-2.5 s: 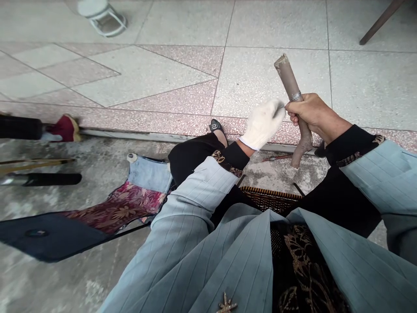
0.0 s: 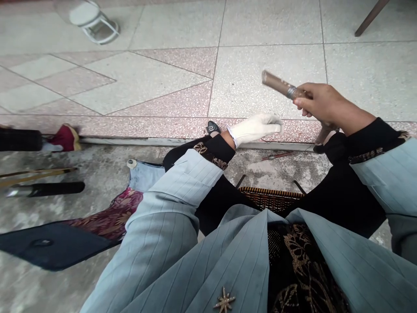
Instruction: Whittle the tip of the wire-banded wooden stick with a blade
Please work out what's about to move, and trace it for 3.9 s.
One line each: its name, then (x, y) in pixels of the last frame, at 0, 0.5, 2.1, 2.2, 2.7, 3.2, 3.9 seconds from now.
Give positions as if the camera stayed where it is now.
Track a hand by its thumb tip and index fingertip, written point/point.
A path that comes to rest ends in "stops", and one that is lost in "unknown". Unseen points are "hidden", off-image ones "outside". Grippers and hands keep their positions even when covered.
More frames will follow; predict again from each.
wire-banded wooden stick: (295, 94) (296, 128) hidden hidden (295, 98) (295, 150) hidden
left hand: (282, 130)/(281, 136) (278, 120)/(275, 125) (278, 131)/(277, 134) (277, 130)/(276, 134) (279, 121)/(279, 129) (280, 137)/(277, 137) (286, 134)/(278, 137)
right hand: (292, 103)/(292, 103) (295, 139)/(293, 134) unknown

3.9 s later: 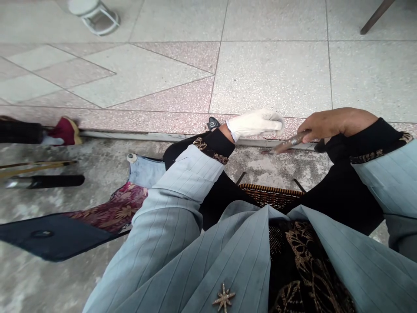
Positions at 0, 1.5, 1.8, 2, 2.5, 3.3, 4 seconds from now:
wire-banded wooden stick: hidden (307, 81) (295, 130) (293, 153) (297, 100) (309, 75) (294, 110)
left hand: (288, 131)/(280, 134) (291, 122)/(281, 132) (289, 130)/(279, 133) (285, 128)/(279, 131) (291, 125)/(281, 135) (290, 122)/(280, 129) (279, 120)/(276, 125)

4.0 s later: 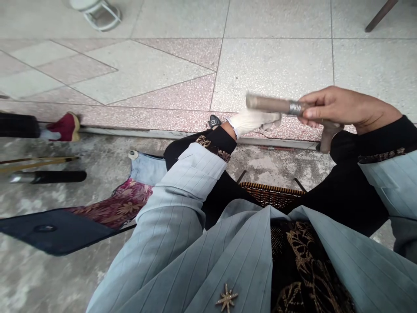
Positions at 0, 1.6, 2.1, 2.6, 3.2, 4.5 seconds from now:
wire-banded wooden stick: (298, 109) (298, 146) (308, 85) (296, 146) (298, 102) (297, 144)
left hand: (282, 118)/(278, 124) (283, 124)/(279, 129) (286, 126)/(281, 133) (275, 120)/(273, 125) (281, 128)/(279, 134) (277, 120)/(275, 126)
right hand: (296, 121)/(299, 125) (308, 151)/(299, 146) (310, 96)/(309, 94) (298, 144)/(294, 144) (298, 113)/(301, 112) (297, 140)/(301, 138)

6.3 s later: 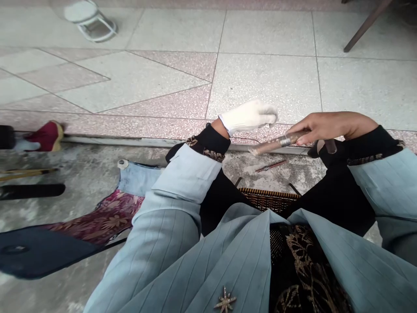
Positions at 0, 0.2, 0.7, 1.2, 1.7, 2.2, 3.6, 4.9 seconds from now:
wire-banded wooden stick: (303, 84) (312, 67) (291, 140) (284, 121) (296, 100) (293, 149) (299, 102) (299, 108)
thin metal wire: (253, 140) (254, 137) (255, 135) (259, 138) (260, 138) (263, 138) (269, 140) (263, 138)
left hand: (273, 120)/(272, 126) (278, 111)/(274, 119) (270, 119)/(267, 125) (275, 132)/(270, 137) (278, 119)/(276, 128) (276, 127)/(276, 131) (288, 129)/(284, 136) (284, 127)/(278, 133)

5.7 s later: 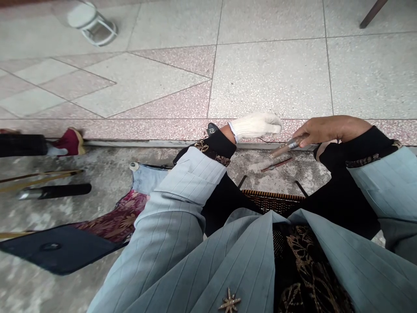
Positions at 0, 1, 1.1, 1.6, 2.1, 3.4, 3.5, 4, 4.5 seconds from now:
wire-banded wooden stick: (295, 143) (300, 152) (302, 144) (299, 107) hidden (297, 126) (299, 148) (303, 98) (301, 142)
left hand: (279, 134)/(277, 136) (278, 131)/(276, 134) (277, 128)/(276, 131) (290, 138)/(283, 145) (280, 125)/(277, 132) (285, 138)/(279, 144) (284, 138)/(277, 143) (287, 130)/(283, 137) (286, 134)/(281, 140)
right hand: (297, 147)/(286, 140) (306, 155)/(299, 150) (305, 150)/(297, 146) (300, 114)/(302, 115) unknown

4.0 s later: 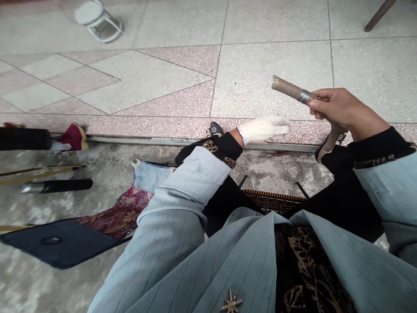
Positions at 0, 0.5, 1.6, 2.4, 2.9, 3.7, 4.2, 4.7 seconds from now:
wire-banded wooden stick: (308, 98) (305, 143) (309, 108) (321, 78) (318, 132) (303, 123) (316, 87) (299, 147)
left hand: (291, 130)/(286, 138) (289, 134)/(284, 140) (294, 119)/(289, 129) (287, 131)/(291, 136) (288, 134)/(284, 138) (293, 129)/(290, 137) (295, 126)/(289, 135) (286, 127)/(281, 132)
right hand: (297, 101)/(307, 110) (308, 151)/(300, 147) (306, 118)/(302, 119) (316, 87)/(316, 88) (318, 139)/(312, 135) (298, 134)/(301, 129) (304, 93)/(314, 101) (309, 148)/(297, 146)

